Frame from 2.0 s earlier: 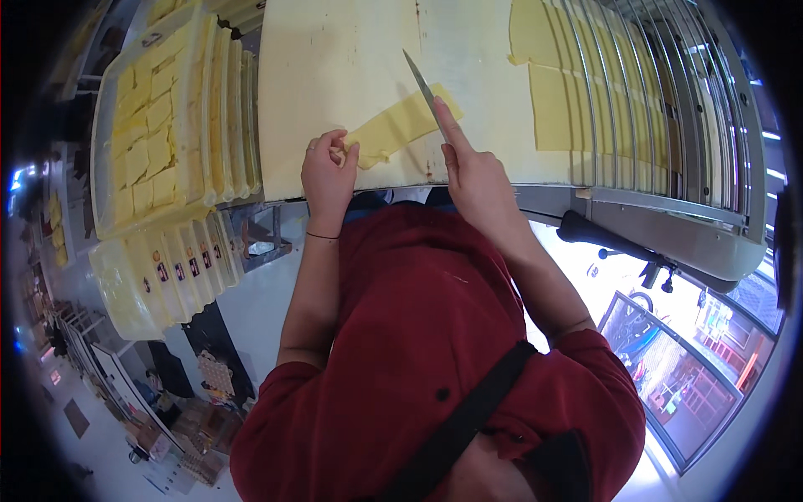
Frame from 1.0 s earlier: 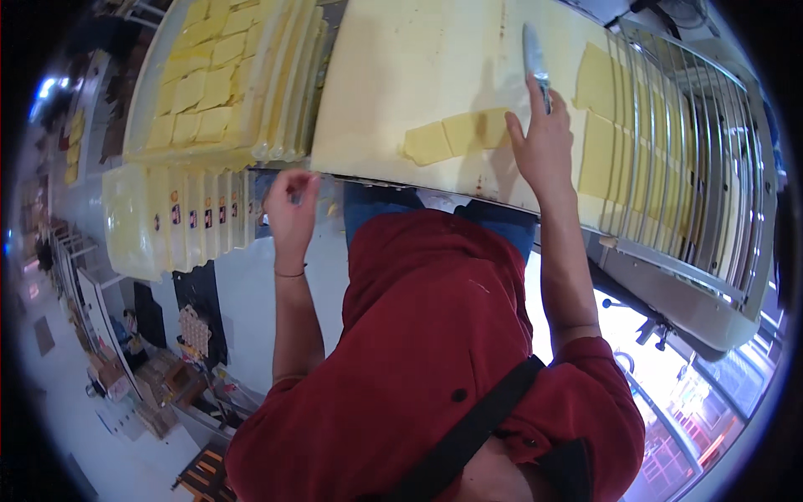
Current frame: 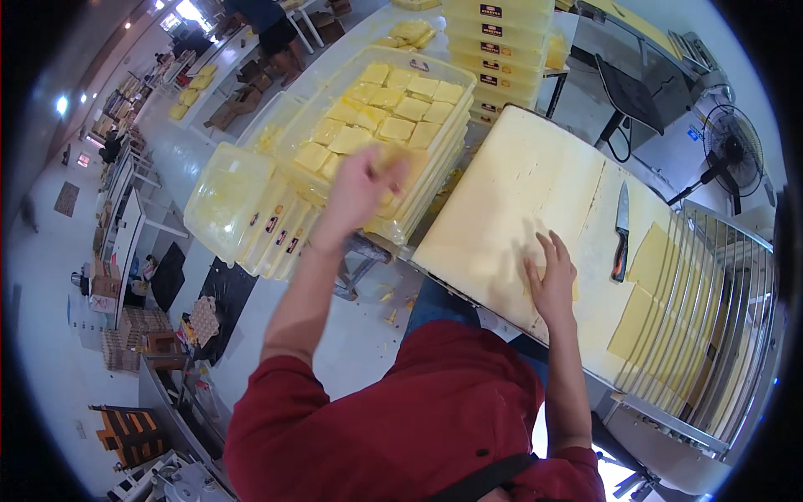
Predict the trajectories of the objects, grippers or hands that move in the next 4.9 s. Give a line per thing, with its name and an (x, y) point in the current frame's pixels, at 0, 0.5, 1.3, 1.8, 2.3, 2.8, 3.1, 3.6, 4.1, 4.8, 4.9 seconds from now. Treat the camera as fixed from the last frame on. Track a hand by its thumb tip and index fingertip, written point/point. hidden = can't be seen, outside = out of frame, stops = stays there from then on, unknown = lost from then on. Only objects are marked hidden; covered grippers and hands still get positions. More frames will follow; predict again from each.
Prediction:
black-handled kitchen knife: (622, 231) (622, 231) (622, 231) (622, 231) (622, 231) (622, 231) (622, 231) (622, 231) (618, 232) (663, 250) (664, 250)
yellow dough square: (400, 167) (363, 112) hidden hidden hidden hidden hidden hidden hidden hidden hidden
yellow dough square: (534, 276) (530, 278) (453, 117) (382, 93) hidden hidden hidden hidden hidden hidden hidden
yellow dough square: (571, 289) hidden hidden (552, 279) (541, 221) (381, 61) (400, 72) hidden hidden hidden hidden
left hand: (406, 166)/(399, 168) (366, 116)/(359, 99) (462, 130)/(458, 117) (388, 95)/(381, 82) (508, 167)/(507, 144) (391, 69)/(391, 64) (394, 79)/(398, 68) (499, 90)/(504, 71) (543, 252)/(550, 228) stops
right hand: (527, 260)/(535, 242) (534, 273)/(537, 265) (553, 271)/(565, 254) (560, 274)/(568, 261) (551, 231)/(555, 224) (527, 274)/(543, 251) (527, 278)/(545, 255) (558, 259)/(570, 247) (609, 248)/(615, 249) (649, 265)/(647, 270) (649, 268)/(646, 274)

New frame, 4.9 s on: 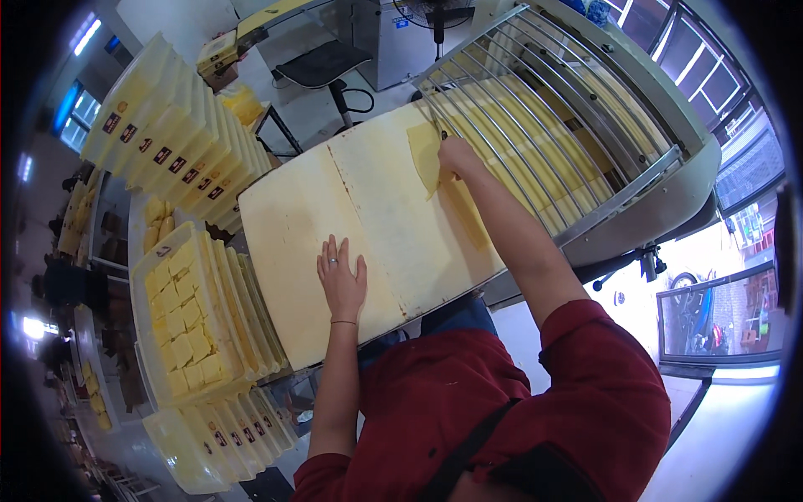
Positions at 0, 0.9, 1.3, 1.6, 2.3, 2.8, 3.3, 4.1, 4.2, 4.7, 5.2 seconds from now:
black-handled kitchen knife: (443, 133) (480, 215) (480, 229) (484, 217) (496, 212) (403, 266) (371, 272) (396, 196) (399, 178) stops
yellow dough strip: hidden (430, 156) (422, 167) (418, 161) (412, 171) (366, 283) (369, 286) hidden hidden hidden hidden
yellow dough square: hidden hidden hidden hidden hidden hidden hidden (308, 341) (253, 363) (168, 345) hidden
yellow dough square: hidden hidden hidden hidden hidden hidden hidden (353, 304) (353, 304) (356, 304) (235, 326)
left hand: (360, 258)/(346, 240) (372, 218)/(366, 203) (418, 142)/(410, 128) (422, 140)/(410, 124) (377, 162)/(374, 151) (344, 305)/(340, 296) (339, 318)/(333, 311) (298, 338)/(293, 341) (243, 357)/(236, 358) (171, 351)/(159, 339) (245, 307)/(238, 292)
right hand: (448, 158)/(452, 163) (485, 233)/(493, 243) (484, 244)/(490, 253) (493, 243)/(494, 252) (506, 245)/(503, 226) (423, 288)/(411, 255) (406, 307)/(383, 275) (396, 251)/(383, 216) (374, 271)/(358, 242) (361, 289)/(358, 280) (278, 292)/(267, 273)

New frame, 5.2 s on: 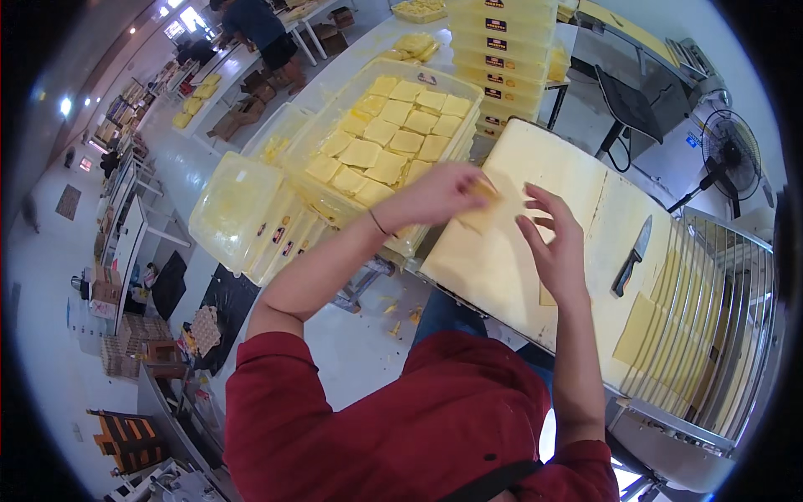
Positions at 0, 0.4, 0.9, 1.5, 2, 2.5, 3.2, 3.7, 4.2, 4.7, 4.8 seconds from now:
yellow dough square: (478, 206) (353, 120) hidden hidden hidden hidden hidden hidden hidden hidden hidden
yellow dough square: (547, 295) (550, 283) (534, 221) (370, 100) hidden hidden hidden hidden hidden hidden hidden
yellow dough square: (568, 287) (568, 287) (568, 287) (554, 283) (536, 239) (462, 131) (392, 78) hidden hidden hidden hidden
clear plastic sheet: hidden hidden hidden hidden hidden hidden hidden (350, 213) (341, 216) (311, 223) (310, 234)
left hand: (485, 200)/(484, 183) (355, 118)/(353, 111) (534, 236)/(540, 210) (371, 102)/(366, 87) (510, 199)/(506, 172) (452, 125)/(446, 110) (387, 84)/(387, 75) (309, 106)/(310, 100) (295, 189)/(297, 193) (264, 223)/(267, 224) (258, 233)/(261, 230)
right hand: (523, 225)/(528, 203) (552, 286)/(556, 273) (542, 223)/(545, 215) (561, 290)/(565, 279) (550, 241)/(559, 221) (526, 231)/(539, 210) unknown

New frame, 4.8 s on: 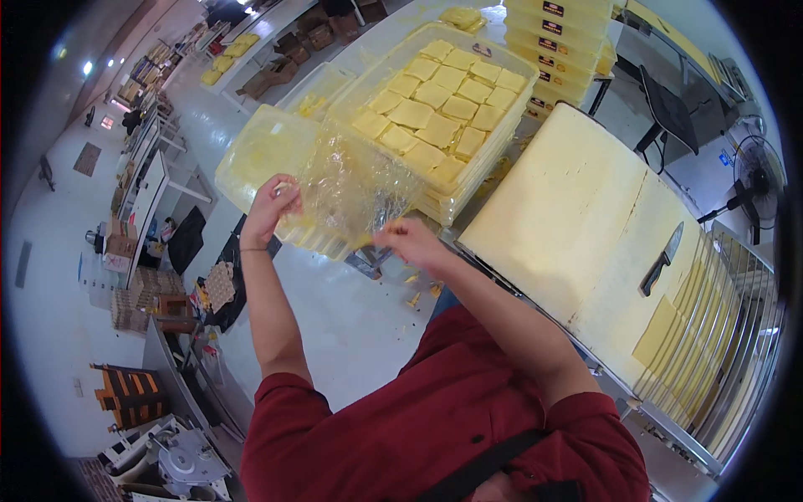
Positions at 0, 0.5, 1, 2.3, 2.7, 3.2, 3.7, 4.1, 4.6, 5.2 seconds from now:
black-handled kitchen knife: (662, 260) (662, 260) (662, 260) (662, 260) (670, 256) (671, 270) outside (586, 465) stops
clear plastic sheet: (348, 191) (379, 88) (429, 115) (449, 124) (445, 106) stops
black machine control lever: hidden hidden hidden hidden hidden (613, 467) (613, 467) (584, 444) (578, 451) (573, 444)
left hand: (292, 186)/(295, 183) (340, 28)/(341, 18) (423, 62)/(421, 49) (421, 133)/(417, 100) (463, 167)/(468, 151) (567, 237)/(572, 204) (574, 255)/(579, 228) (571, 252)/(576, 225) unknown
right hand: (377, 234)/(375, 235) (450, 117)/(422, 110) (478, 113)/(470, 96) (489, 145)/(500, 131) (635, 258)/(649, 257) (656, 277)/(658, 279) outside (597, 459)/(590, 455) (595, 453)/(584, 458) (591, 449)/(583, 450)

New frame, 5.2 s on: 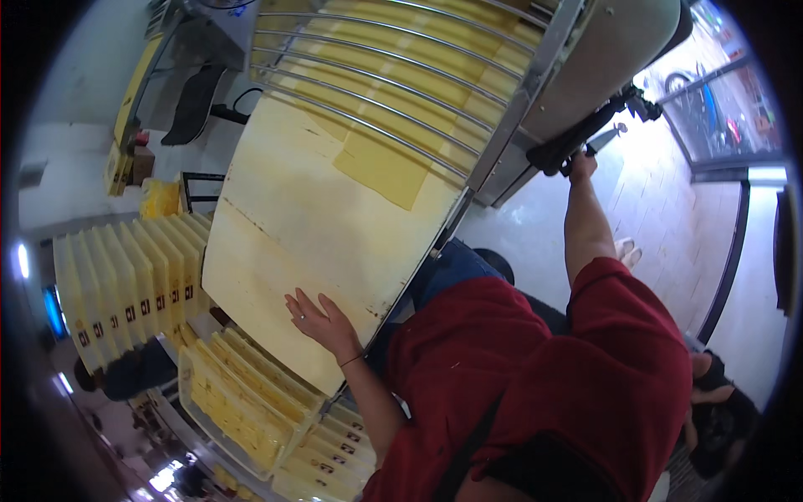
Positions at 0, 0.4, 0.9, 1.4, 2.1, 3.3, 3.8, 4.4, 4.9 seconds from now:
black-handled kitchen knife: (595, 146) (595, 142) (608, 135) hidden hidden hidden hidden (317, 277) (372, 310)
black machine control lever: (568, 166) (568, 167) (586, 147) (598, 146) (571, 168) (584, 164) (572, 172) stops
right hand: (574, 141)/(576, 150) (576, 141)/(578, 148) (595, 122)/(591, 131) (601, 117)/(599, 124) (572, 138)/(570, 139) (601, 133)/(596, 136) (685, 43)/(690, 43) (347, 259)/(315, 240) (403, 295)/(363, 270)

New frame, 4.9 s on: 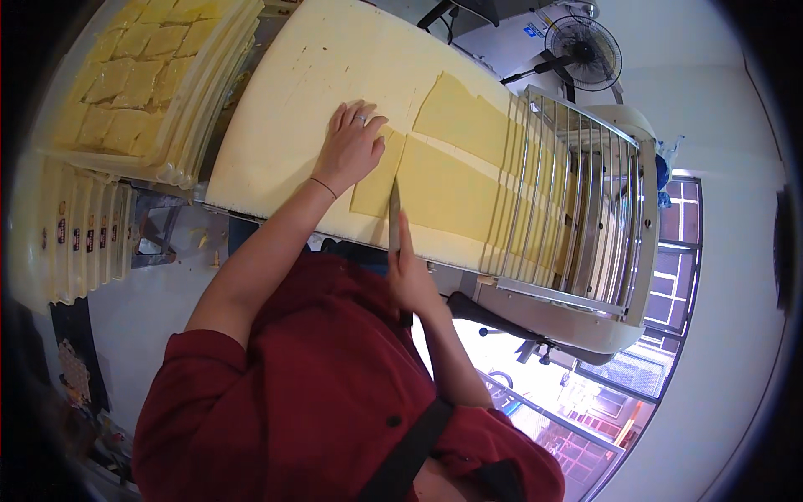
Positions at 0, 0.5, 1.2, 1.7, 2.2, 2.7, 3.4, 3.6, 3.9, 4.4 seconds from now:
black-handled kitchen knife: (394, 236) (436, 270) (327, 165) (293, 181) (423, 115) (427, 138) stops
yellow dough strip: (376, 179) (370, 180) (297, 169) hidden hidden hidden hidden hidden hidden hidden
yellow dough square: hidden hidden hidden (273, 184) (236, 174) (94, 111) hidden hidden hidden hidden
yellow dough square: hidden hidden hidden (307, 169) (307, 169) (303, 184) (269, 152) (144, 117) (71, 104) (115, 118)
yellow dough square: hidden hidden hidden (342, 154) (342, 154) (342, 154) (342, 154) (333, 147) (320, 139) (340, 131)
left hand: (380, 137)/(380, 118) (390, 154)/(387, 139) (265, 183)/(254, 167) (276, 188)/(260, 183) (244, 175)/(233, 164) (103, 105)/(98, 84) (243, 157)/(243, 134) (151, 124)/(148, 115) (77, 104)/(76, 96) (114, 125)/(115, 98)
right hand: (395, 254)/(411, 211) (431, 293)/(440, 251) (343, 213)/(339, 171) (314, 222)/(306, 178) (399, 151)/(416, 119) (303, 170)/(304, 157) (295, 144)/(288, 113) (320, 144)/(322, 125) (317, 153)/(321, 139) (349, 124)/(355, 122)

